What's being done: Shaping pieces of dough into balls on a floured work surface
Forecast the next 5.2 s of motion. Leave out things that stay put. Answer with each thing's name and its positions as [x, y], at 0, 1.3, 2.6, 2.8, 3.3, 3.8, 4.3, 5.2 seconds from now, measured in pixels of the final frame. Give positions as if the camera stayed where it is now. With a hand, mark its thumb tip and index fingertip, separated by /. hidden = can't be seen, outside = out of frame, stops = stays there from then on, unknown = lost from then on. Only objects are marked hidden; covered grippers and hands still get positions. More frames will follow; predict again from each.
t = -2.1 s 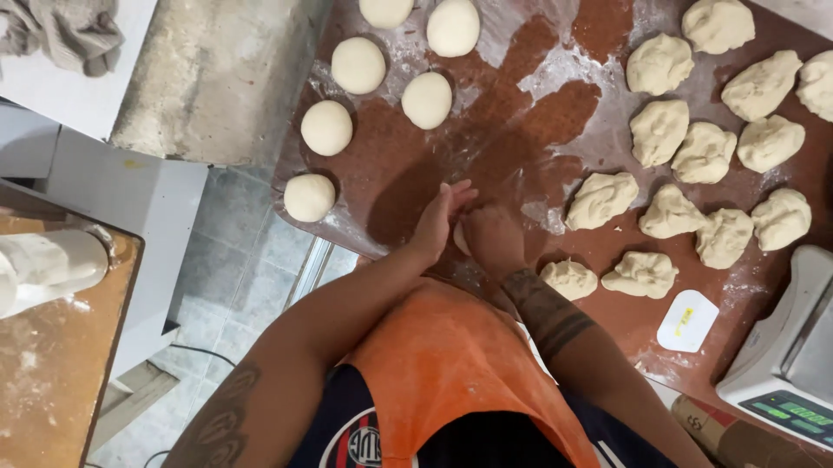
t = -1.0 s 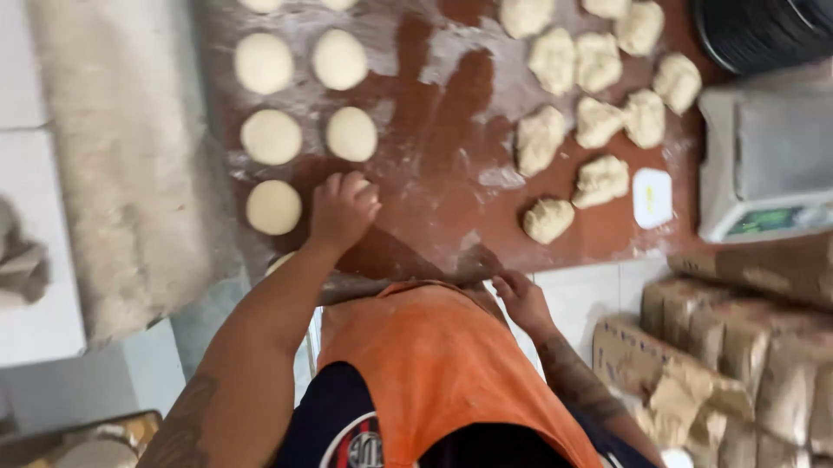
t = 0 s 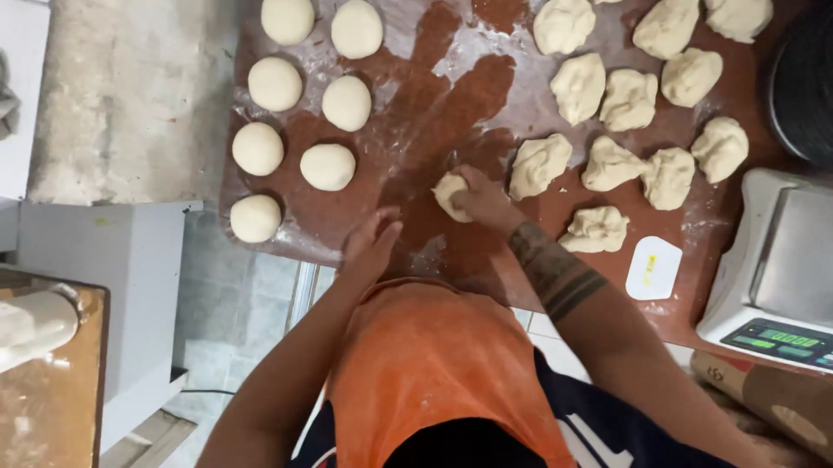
small dough piece: [456, 196] [453, 176] [450, 188] [446, 212] [447, 177] [439, 170] [438, 187] [440, 190]
left hand: [398, 225]/[392, 210] [426, 159]/[436, 184] [435, 163]/[449, 180] [428, 166]/[433, 177] [437, 158]/[442, 175] [413, 147]/[439, 161] [418, 153]/[430, 170] [420, 149]/[449, 196]
right hand: [450, 200]/[451, 173] [483, 151]/[457, 154] [441, 170]/[446, 163] [439, 202]/[457, 208] [448, 162]/[451, 155] [461, 141]/[438, 134] [460, 138]/[447, 149] [432, 176]/[441, 179]

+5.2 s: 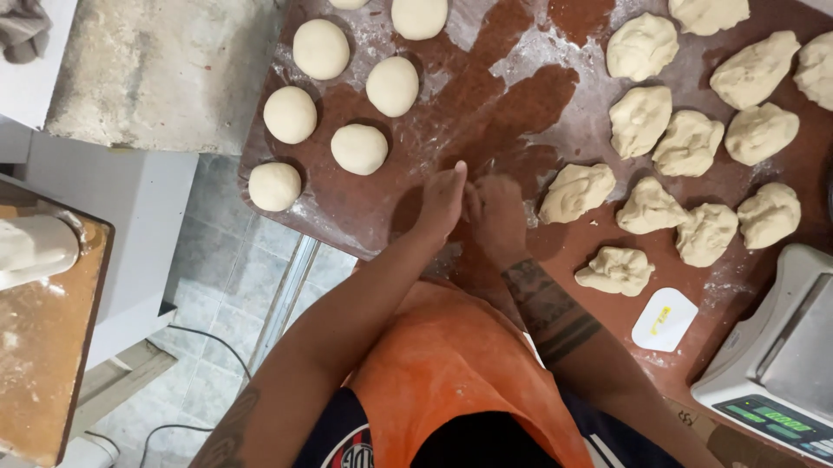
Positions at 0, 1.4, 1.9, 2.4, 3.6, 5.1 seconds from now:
small dough piece: [471, 204] [448, 214] [451, 201] [451, 216] [439, 201] [322, 206]
left hand: [462, 161]/[480, 213] [426, 183]/[449, 174] [417, 176]/[449, 167] [410, 183]/[443, 163] [453, 174]/[430, 172] [338, 203]/[327, 173]
right hand: [466, 187]/[473, 191] [452, 202]/[461, 199] [438, 199]/[461, 178] [441, 193]/[461, 202] [521, 225]/[514, 210] [476, 279]/[482, 278]

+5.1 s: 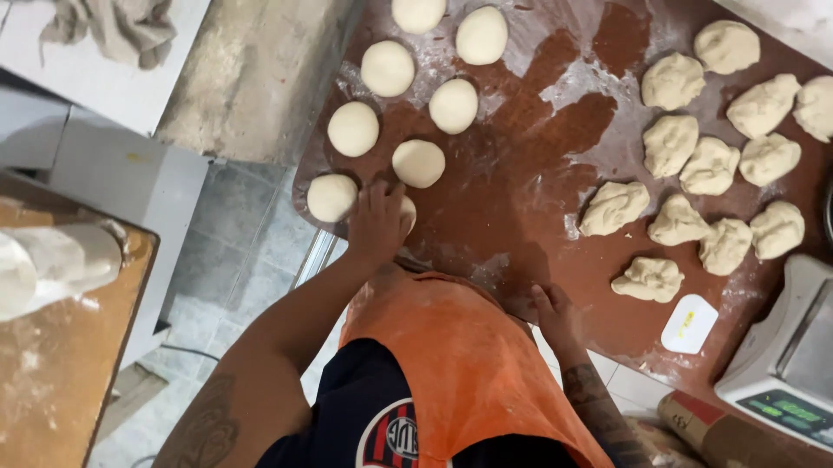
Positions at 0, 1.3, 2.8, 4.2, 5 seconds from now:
small dough piece: [398, 214] [426, 217] stops
pale dough piece: [613, 208] [542, 250] [547, 233] [532, 249] [539, 239]
left hand: [408, 213]/[399, 184] [573, 244]/[545, 219] [554, 211]/[541, 221] [562, 218]/[549, 220] [569, 209]/[560, 214]
right hand: [532, 286]/[533, 286] [578, 249]/[557, 228] [575, 220]/[576, 236] [547, 245]/[542, 235] [583, 201]/[550, 206]

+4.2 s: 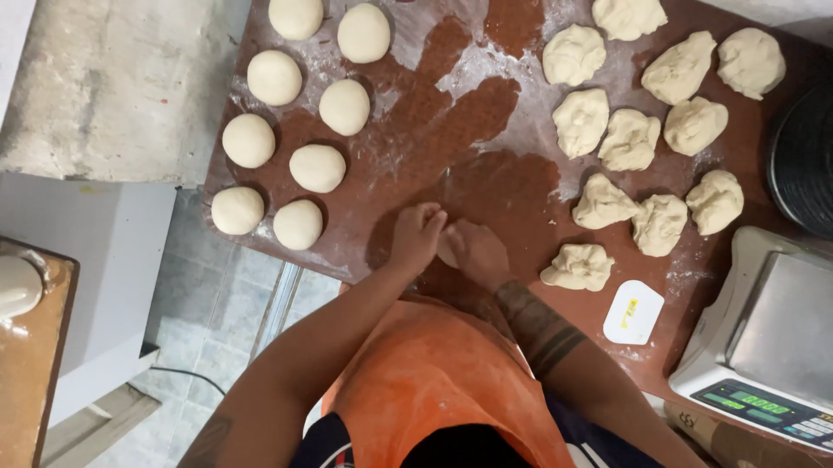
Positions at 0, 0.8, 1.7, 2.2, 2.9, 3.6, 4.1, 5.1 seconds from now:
pale dough piece: [449, 246] [449, 234] [456, 212] [430, 208] [439, 226] [437, 220] [445, 231] [436, 239]
left hand: [444, 210]/[441, 213] [445, 200]/[450, 206] [444, 188]/[450, 204] [404, 183]/[429, 179] [406, 192]/[432, 178] [409, 190]/[438, 191] [411, 193]/[446, 184] [412, 187]/[430, 192]
right hand: [446, 239]/[442, 230] [455, 190]/[439, 199] [459, 196]/[452, 188] [434, 226]/[447, 187] [426, 220]/[446, 202] [421, 222]/[438, 218] [427, 217]/[444, 210] [432, 219]/[446, 227]

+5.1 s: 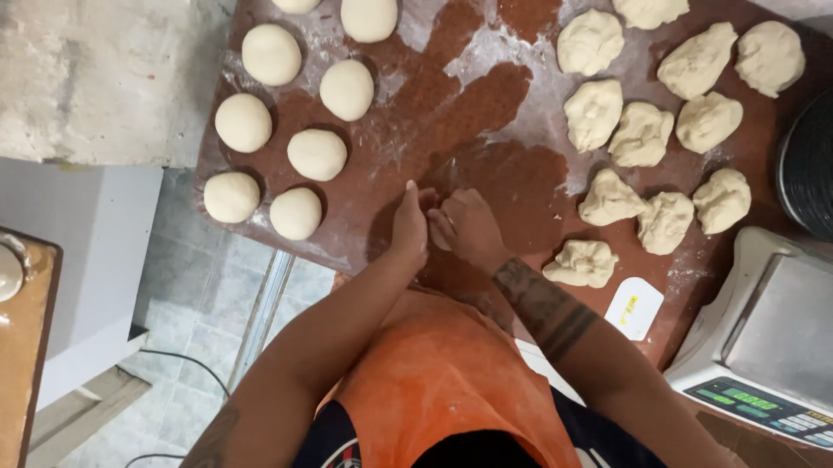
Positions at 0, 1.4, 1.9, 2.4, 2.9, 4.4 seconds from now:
pale dough piece: [440, 227] [442, 209] outside outside outside outside
roundish dough piece: [590, 43] [590, 43] [590, 43] [590, 43] [590, 35] [445, 192]
left hand: [418, 174]/[436, 179] [454, 195]/[441, 194] [278, 244]/[291, 243] [259, 301]/[266, 296] [274, 285]/[281, 280] [443, 156]/[434, 180]
right hand: [437, 207]/[452, 216] [467, 236]/[474, 216] outside outside [554, 41]/[584, 16] [478, 203]/[484, 169]

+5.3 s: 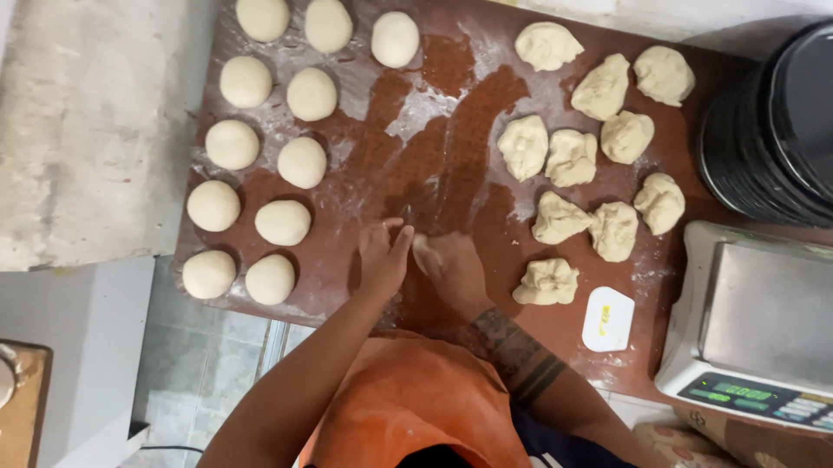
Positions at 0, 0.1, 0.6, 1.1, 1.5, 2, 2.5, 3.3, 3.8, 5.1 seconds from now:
roundish dough piece: [426, 254] [423, 273] [424, 247] [418, 256] [419, 268] [419, 266] [421, 263] [405, 279] [395, 271] [380, 264]
left hand: [410, 228]/[407, 230] [407, 232]/[407, 236] [402, 231]/[396, 234] [403, 223]/[407, 239] [411, 243]/[411, 251] [405, 235]/[403, 257] [405, 243]/[391, 232] [369, 236]/[393, 242] [366, 234]/[391, 237] [354, 239]/[385, 233]
right hand: [420, 253]/[425, 246] [417, 263]/[424, 258] [415, 254]/[423, 241] [436, 232]/[425, 221] [419, 228]/[418, 236] [417, 250]/[419, 259] [417, 255]/[429, 259] [389, 275]/[398, 269] [377, 269]/[394, 256] [359, 260]/[385, 265]

